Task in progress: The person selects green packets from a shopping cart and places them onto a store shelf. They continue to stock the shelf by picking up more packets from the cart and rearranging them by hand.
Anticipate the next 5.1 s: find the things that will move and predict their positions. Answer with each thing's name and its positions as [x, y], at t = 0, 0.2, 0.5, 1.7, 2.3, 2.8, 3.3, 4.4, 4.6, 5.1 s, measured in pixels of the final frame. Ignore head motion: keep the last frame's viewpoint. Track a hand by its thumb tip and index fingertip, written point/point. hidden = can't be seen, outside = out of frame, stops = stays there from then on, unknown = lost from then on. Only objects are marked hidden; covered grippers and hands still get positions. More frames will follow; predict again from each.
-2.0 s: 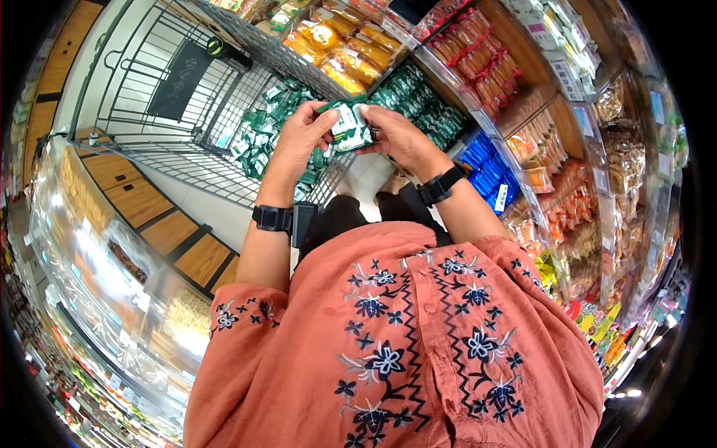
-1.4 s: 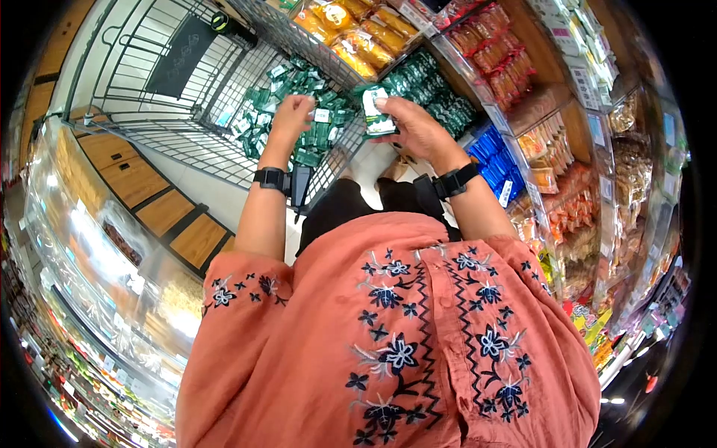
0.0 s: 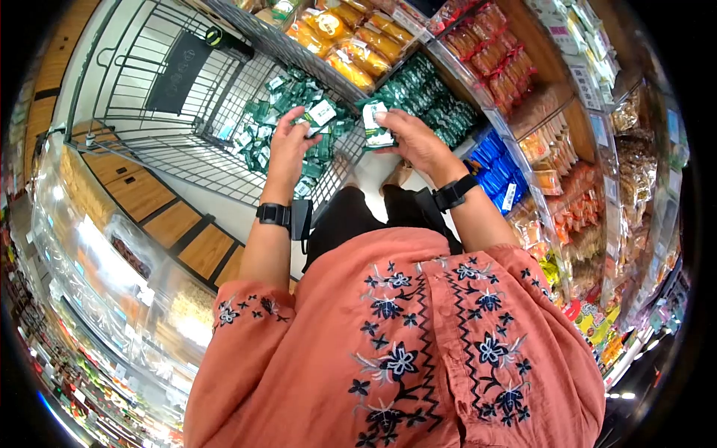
green and white snack packets: [376, 124] [376, 120] [387, 116] [438, 101] [432, 94] [441, 97] [436, 100] [441, 103] [439, 105] [433, 106]
green and white snack packet: [318, 116] [325, 107] [363, 102] hidden hidden hidden hidden hidden hidden hidden
left hand: [307, 125]/[303, 110] [311, 118]/[309, 108] [347, 114]/[346, 106] [420, 128]/[417, 128] [430, 113]/[426, 116] [432, 99]/[430, 102] [433, 97]/[424, 97] [435, 99]/[425, 100] [432, 99]/[424, 98] [431, 104]/[424, 105]
right hand: [381, 113]/[373, 118] [381, 109]/[374, 113] [395, 104]/[388, 110] [434, 108]/[453, 85] [425, 105]/[443, 76] [438, 100]/[452, 91] [442, 95]/[447, 94] [449, 105]/[450, 101] [443, 107]/[438, 104] [442, 109]/[437, 106]

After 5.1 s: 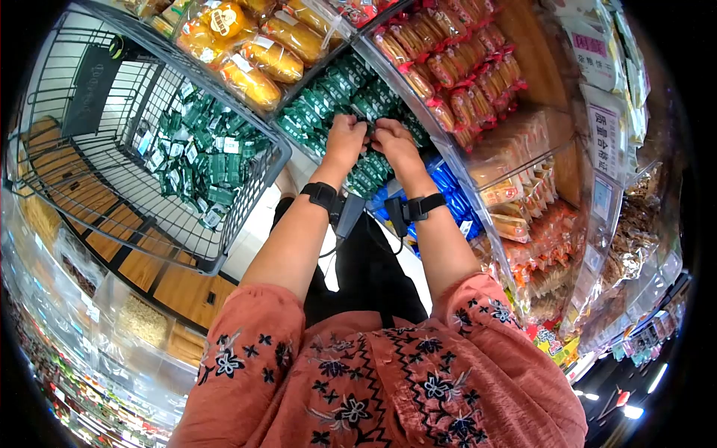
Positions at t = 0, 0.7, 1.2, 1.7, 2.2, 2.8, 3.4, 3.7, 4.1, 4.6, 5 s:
green and white snack packets: hidden hidden hidden [196, 162] [177, 190] [200, 198] [209, 206] [220, 205] [210, 202] [209, 203] [192, 198]
left hand: [365, 122]/[357, 120] [305, 129]/[309, 126] [216, 162]/[206, 157] [195, 164]/[197, 169] [173, 209]/[165, 178] [139, 180]/[147, 173] [198, 185]/[197, 169] [203, 186]/[204, 170] [198, 182]/[195, 168] [140, 204]/[142, 178] [168, 221]/[150, 203]
right hand: [380, 129]/[375, 123] [361, 138]/[352, 144] [279, 168]/[272, 172] [243, 179]/[239, 178] [176, 180]/[183, 169] [199, 193]/[194, 181] [211, 216]/[220, 183] [220, 214]/[232, 185] [215, 211]/[223, 182] [200, 184]/[203, 175] [193, 185]/[191, 178]

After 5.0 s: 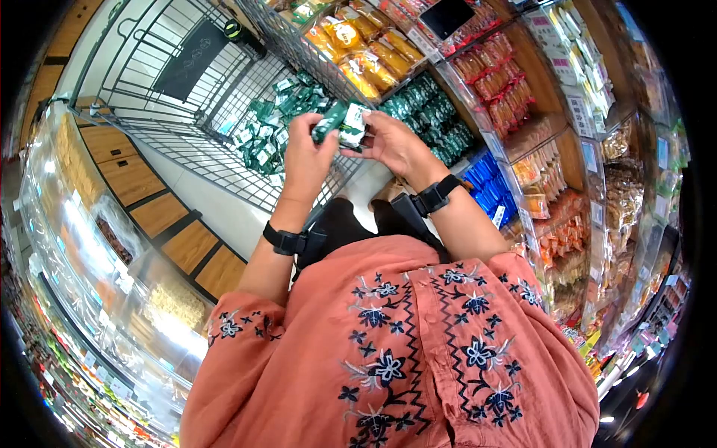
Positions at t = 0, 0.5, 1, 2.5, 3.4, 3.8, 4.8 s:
green and white snack packets: [354, 125] [364, 126] [358, 125] [374, 139] [365, 135] [378, 139] [423, 148]
left hand: [336, 134]/[320, 121] [348, 137]/[331, 114] [365, 148]/[348, 119] [268, 143]/[266, 141] [357, 116]/[344, 117] [367, 134]/[357, 120] [415, 136]/[407, 134]
right hand: [364, 114]/[355, 114] [374, 113]/[362, 113] [367, 115]/[361, 119] [379, 131]/[375, 137] [368, 122]/[366, 122] [385, 126]/[382, 127] [431, 140]/[421, 144]

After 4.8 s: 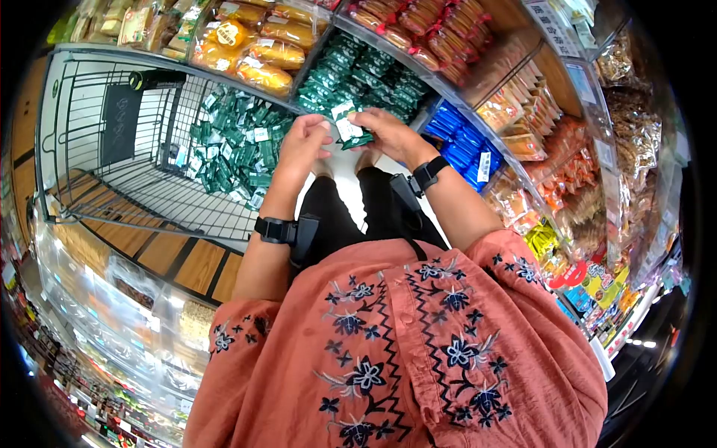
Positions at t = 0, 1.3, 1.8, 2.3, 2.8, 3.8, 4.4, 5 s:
green and white snack packets: [351, 125] [330, 136] [335, 142] [353, 117] [355, 93] [355, 90] [353, 90] [360, 93]
left hand: [326, 124]/[323, 119] [312, 148]/[316, 126] [322, 125]/[298, 104] [337, 108]/[345, 111] [352, 90]/[357, 100] [358, 91]/[346, 101] stops
right hand: [350, 118]/[355, 117] [343, 106]/[325, 114] [337, 117]/[326, 126] [346, 133]/[365, 99] [354, 109]/[363, 76] [370, 94]/[365, 80] [373, 98]/[369, 88] [377, 97]/[376, 88]

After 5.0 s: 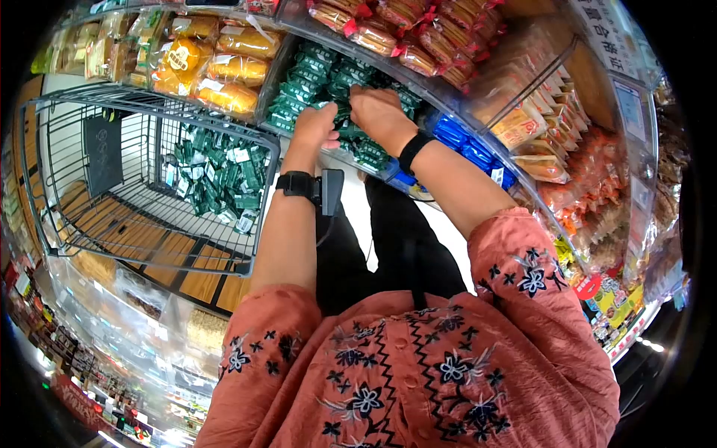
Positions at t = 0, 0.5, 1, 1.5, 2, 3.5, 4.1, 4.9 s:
left hand: [336, 108]/[327, 119] [345, 99]/[333, 112] [329, 102]/[324, 120] [340, 103]/[335, 125] [322, 100]/[314, 110] [330, 106]/[326, 116] [213, 153]/[217, 148] [263, 153]/[249, 128]
right hand: [360, 111]/[358, 100] [360, 138]/[366, 122] [358, 136]/[358, 120] [357, 138]/[358, 121] [348, 123]/[349, 111] [356, 97]/[356, 81] [316, 143]/[311, 141] unknown

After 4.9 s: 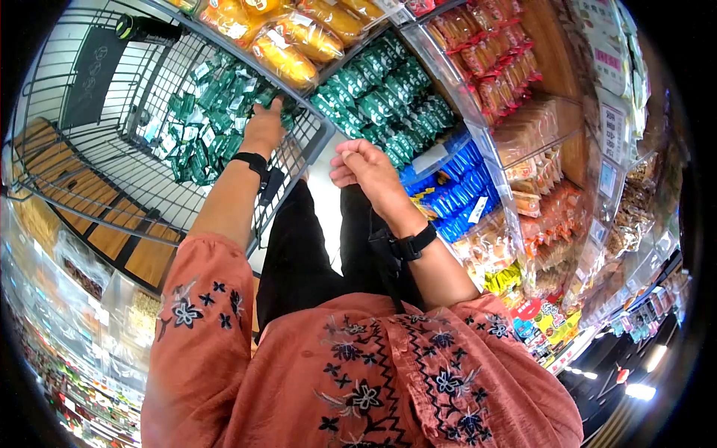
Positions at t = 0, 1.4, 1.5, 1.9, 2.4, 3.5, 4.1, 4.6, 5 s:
green snack packets: hidden [272, 193] [271, 198] [287, 200] [301, 184] [314, 204] [399, 139] [433, 110] hidden
left hand: [282, 131]/[276, 100] [247, 227]/[234, 180] [243, 230]/[237, 184] [281, 230]/[267, 196] [309, 249]/[305, 209] [300, 228]/[297, 174] [408, 153]/[383, 130] [437, 119]/[423, 97] [433, 112]/[421, 93]

